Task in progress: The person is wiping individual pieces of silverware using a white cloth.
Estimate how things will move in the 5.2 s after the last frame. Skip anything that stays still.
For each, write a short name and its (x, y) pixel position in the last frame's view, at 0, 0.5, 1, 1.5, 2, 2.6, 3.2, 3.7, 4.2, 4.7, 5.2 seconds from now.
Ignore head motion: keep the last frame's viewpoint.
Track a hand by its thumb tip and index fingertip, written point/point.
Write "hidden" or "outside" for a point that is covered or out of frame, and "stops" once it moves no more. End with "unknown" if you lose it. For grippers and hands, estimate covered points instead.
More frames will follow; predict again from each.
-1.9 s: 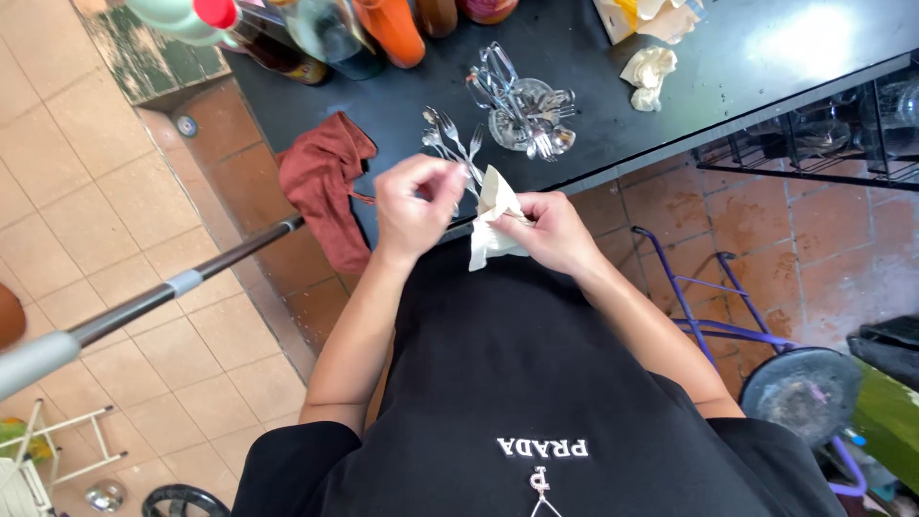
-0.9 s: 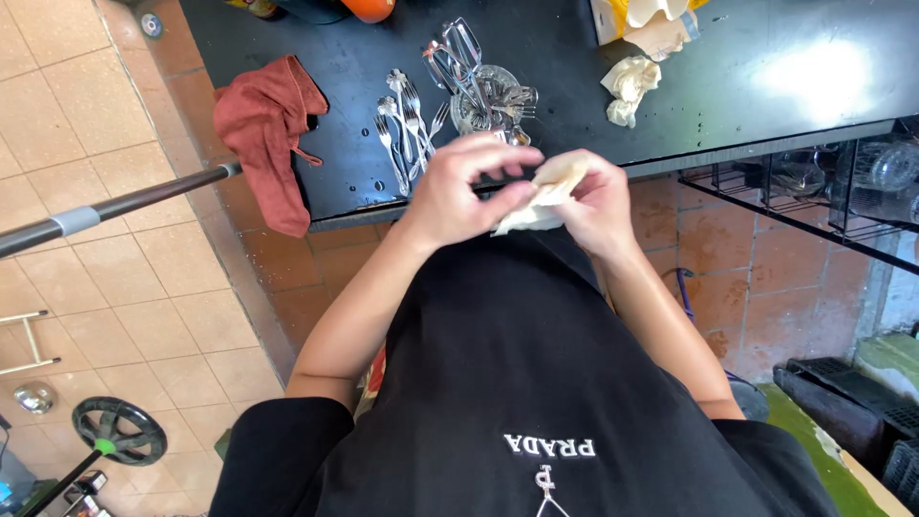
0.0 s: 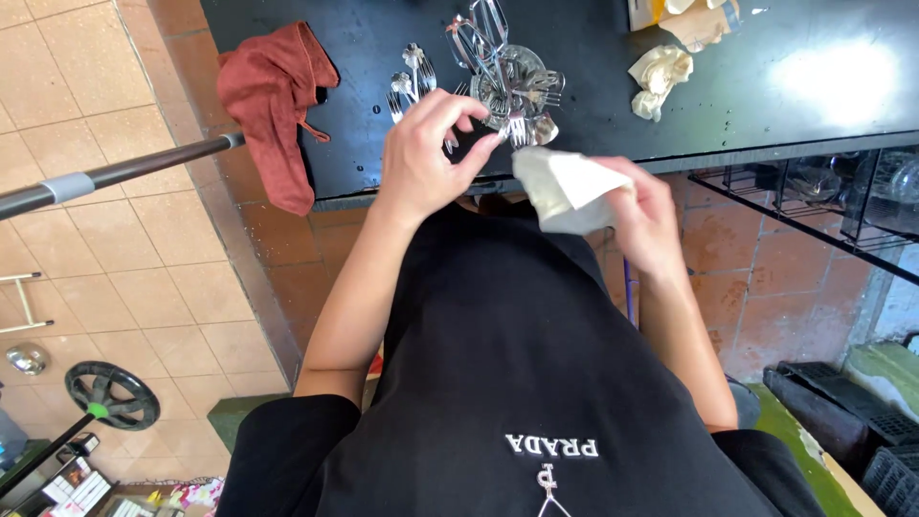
white cloth: (569, 190) (613, 141) (450, 172) (348, 192) (343, 187) (367, 173) (414, 163) (419, 154) (398, 64) (393, 88) (442, 92)
silver fork: hidden (457, 127) (422, 165) (313, 155) (319, 143) (349, 145) (396, 137) (383, 139) (400, 128) (397, 124) (411, 146)
left hand: (495, 136)/(482, 116) (479, 111)/(472, 108) (404, 163)/(404, 162) (253, 138)/(261, 134) (272, 133)/(276, 131) (306, 134)/(314, 110) (365, 127)/(368, 121) (369, 123)/(369, 98) (411, 172)/(415, 164) (362, 159)/(382, 176) (377, 170)/(390, 180)
right hand: (608, 184)/(584, 166) (651, 148)/(636, 130) (495, 155)/(458, 154) (362, 189)/(360, 183) (354, 176)/(358, 174) (384, 175)/(377, 159) (423, 171)/(418, 157) (423, 154)/(418, 143) (427, 91)/(416, 99) (418, 117)/(406, 120) (449, 116)/(449, 109)

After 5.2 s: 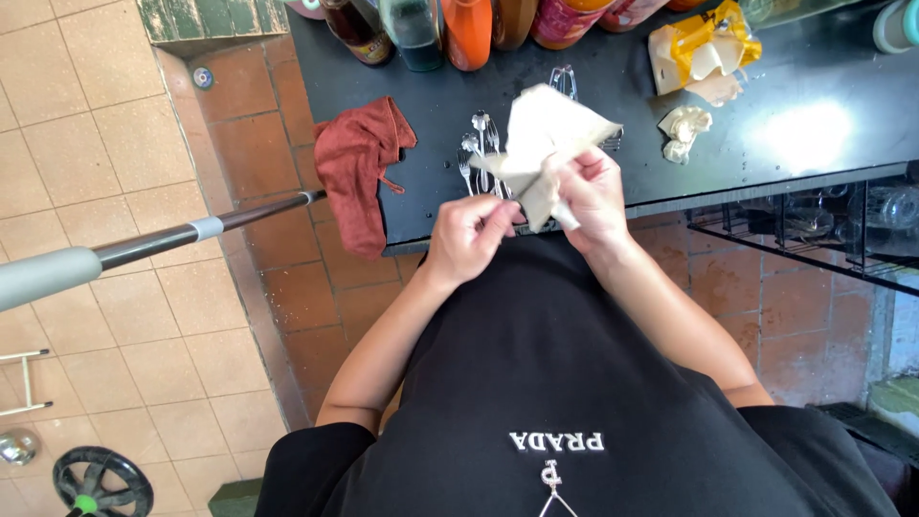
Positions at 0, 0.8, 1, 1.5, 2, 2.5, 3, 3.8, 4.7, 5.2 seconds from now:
white cloth: (549, 144) (575, 132) (519, 147) (545, 154) (598, 78) (475, 140) (496, 131) (536, 124) (561, 152) (468, 174)
silver fork: (528, 187) (512, 153) (523, 164) (538, 172) (474, 138) (493, 157) (426, 154) (458, 184) (537, 192) (491, 174)
left hand: (511, 206)/(515, 216) (494, 187)/(513, 203) (511, 180)/(524, 198) (529, 193)/(516, 208) (464, 183)/(487, 190) (479, 190)/(482, 187) (411, 186)/(429, 189) (432, 216)/(448, 221) (530, 214)/(536, 212) (475, 204)/(483, 214)
right hand: (555, 162)/(553, 157) (580, 138)/(563, 128) (533, 171)/(535, 189) (576, 135)/(547, 130) (622, 103)/(609, 88) (495, 162)/(486, 152) (518, 143)/(526, 115) (546, 131)/(555, 89) (573, 145)/(575, 102) (494, 175)/(487, 170)

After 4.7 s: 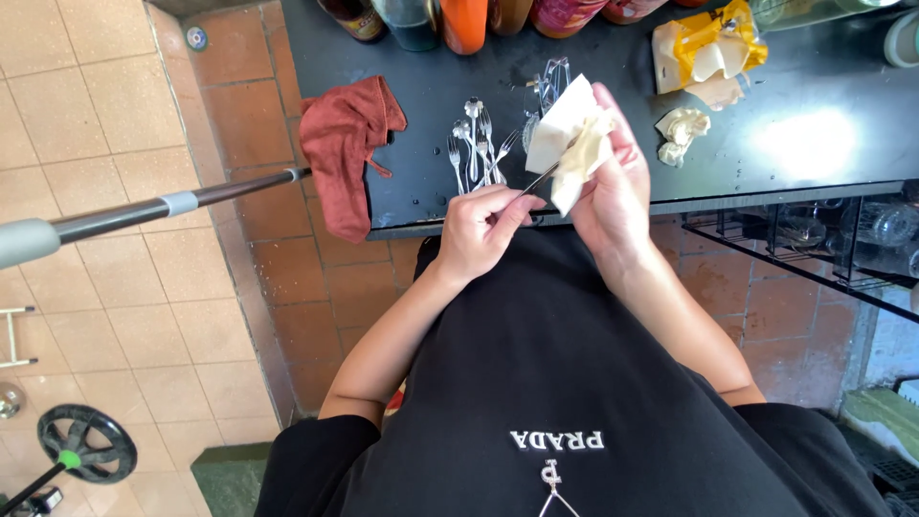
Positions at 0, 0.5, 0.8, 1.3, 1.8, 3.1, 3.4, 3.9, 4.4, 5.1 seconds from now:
white cloth: (572, 138) (471, 153) (463, 155) (492, 152) (658, 113) (600, 107) (498, 169) (437, 181) (426, 185) (493, 176)
silver fork: (541, 178) (496, 155) (468, 166) (457, 171) (455, 146) hidden hidden hidden hidden hidden
silver spoon: hidden hidden hidden hidden hidden (524, 156) (489, 177) (424, 193) (413, 184) (470, 160)
left hand: (532, 201)/(538, 200) (475, 185)/(483, 196) (446, 191)/(457, 192) (423, 188)/(438, 199) (441, 160)/(453, 168) (509, 148)/(494, 150) (485, 164)/(470, 164) (405, 173)/(402, 171) (397, 161)/(395, 157) (453, 135)/(450, 132)
right hand: (584, 132)/(591, 86) (498, 156)/(491, 150) (476, 157)/(465, 164) (503, 142)/(489, 134) (685, 124)/(688, 96) (622, 118)/(627, 100) (502, 200)/(492, 191) (443, 205)/(436, 196) (429, 204)/(426, 196) (503, 190)/(499, 186)

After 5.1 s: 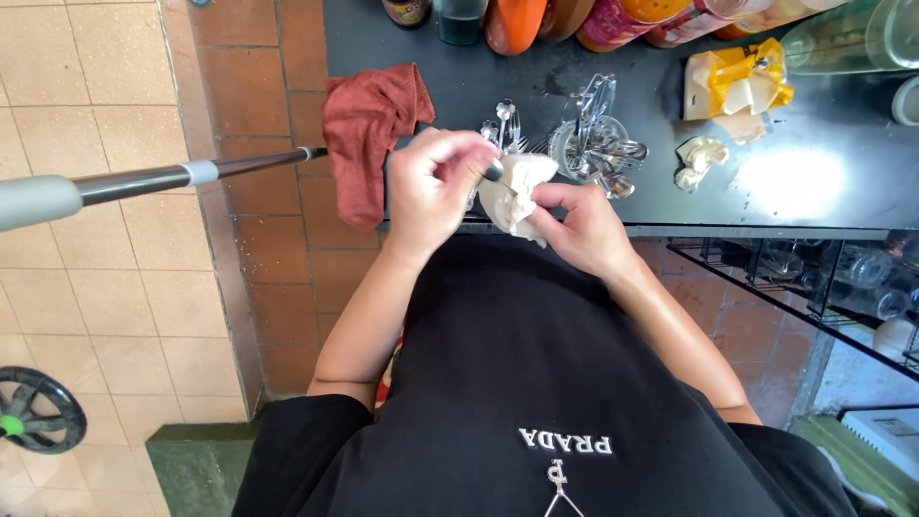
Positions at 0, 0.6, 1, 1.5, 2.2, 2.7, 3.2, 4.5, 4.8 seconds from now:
white cloth: (517, 192) (543, 188) (524, 139) (478, 130) (549, 155) (594, 113) (596, 109) (507, 132) (529, 148)
silver spoon: (500, 175) (534, 186) (526, 159) (469, 175) (517, 187) (568, 134) (556, 168) (480, 175) (497, 183)
left hand: (491, 150)/(486, 145) (534, 166)/(530, 161) (528, 220)/(511, 206) (455, 216)/(448, 218) (489, 214)/(482, 216) (545, 181)/(539, 179) (538, 195)/(534, 196) (454, 208)/(447, 210) (469, 208)/(464, 210)
right hand: (526, 208)/(521, 202) (538, 201)/(529, 198) (549, 142)/(528, 126) (498, 146)/(491, 132) (541, 156)/(544, 150) (588, 130)/(578, 130) (600, 98)/(593, 103) (517, 133)/(516, 113) (536, 141)/(532, 132)

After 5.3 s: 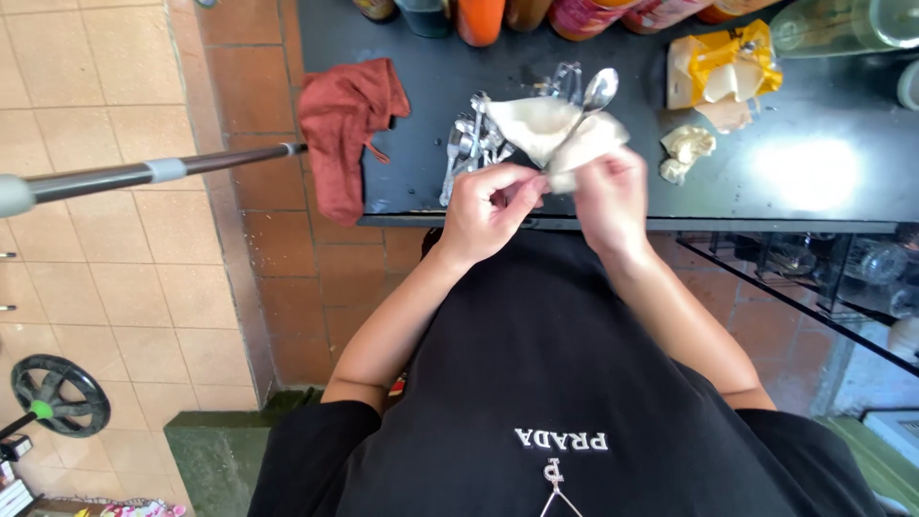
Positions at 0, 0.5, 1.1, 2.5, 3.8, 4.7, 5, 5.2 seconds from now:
white cloth: (560, 136) (628, 114) (654, 132) (682, 149) (457, 265) (449, 245) (496, 251) (540, 239)
silver spoon: (577, 124) (589, 158) (459, 160) hidden hidden hidden hidden hidden
silver fork: hidden hidden hidden (597, 166) (425, 224) (441, 221) (482, 221) (534, 219)
left hand: (540, 184)/(542, 183) (556, 197)/(549, 198) (467, 188)/(453, 197) (592, 162)/(586, 162) (388, 210)/(391, 208) (414, 221)/(414, 220) (449, 215)/(445, 215) (523, 228)/(517, 223)
right hand: (593, 146)/(585, 137) (642, 117)/(637, 103) (692, 144)/(677, 117) (702, 159)/(684, 141) (462, 253)/(446, 246) (456, 240)/(451, 248) (504, 244)/(493, 241) (537, 233)/(528, 234)

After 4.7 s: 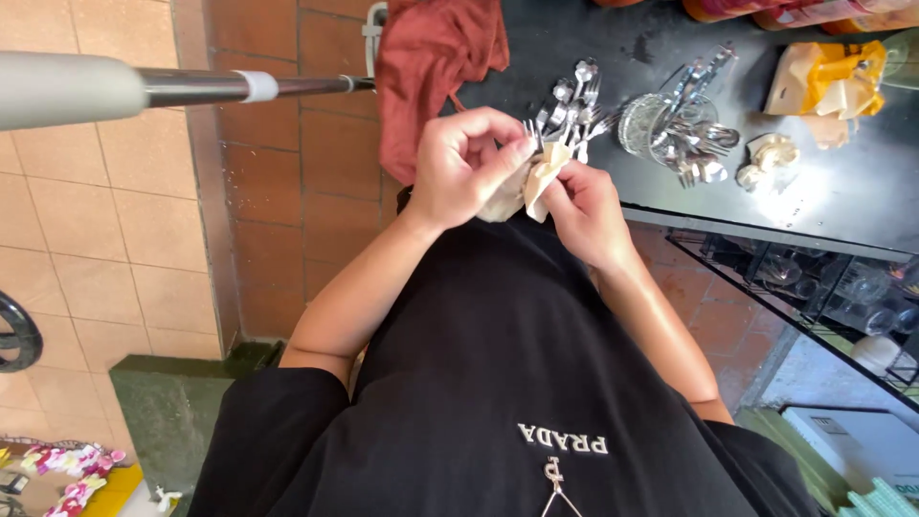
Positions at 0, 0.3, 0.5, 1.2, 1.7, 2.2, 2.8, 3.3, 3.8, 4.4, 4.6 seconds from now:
white cloth: (528, 184) (583, 198) (632, 193) (712, 132) (765, 95) (809, 73) (693, 37) outside (672, 45) (754, 80) (760, 77)
silver fork: (538, 152) (595, 158) (648, 167) (742, 118) (710, 142) (745, 132) (656, 105) (632, 90) (667, 58) (701, 139) (718, 137)
left hand: (525, 143)/(521, 143) (585, 139)/(577, 140) (656, 170)/(648, 165) (688, 189)/(686, 164) (671, 172)/(661, 170) (703, 166)/(688, 165) (635, 137)/(629, 133) (584, 122)/(576, 128) (615, 118)/(609, 123) (675, 159)/(668, 165) (701, 158)/(692, 167)
right hand: (540, 178)/(528, 187) (596, 191)/(581, 186) (632, 186)/(619, 186) (729, 135)/(722, 136) (779, 95)/(786, 70) (829, 66)/(837, 17) (685, 56)/outside (724, 26)/outside (684, 70)/(686, 43) (762, 94)/(752, 66) (797, 91)/(776, 62)

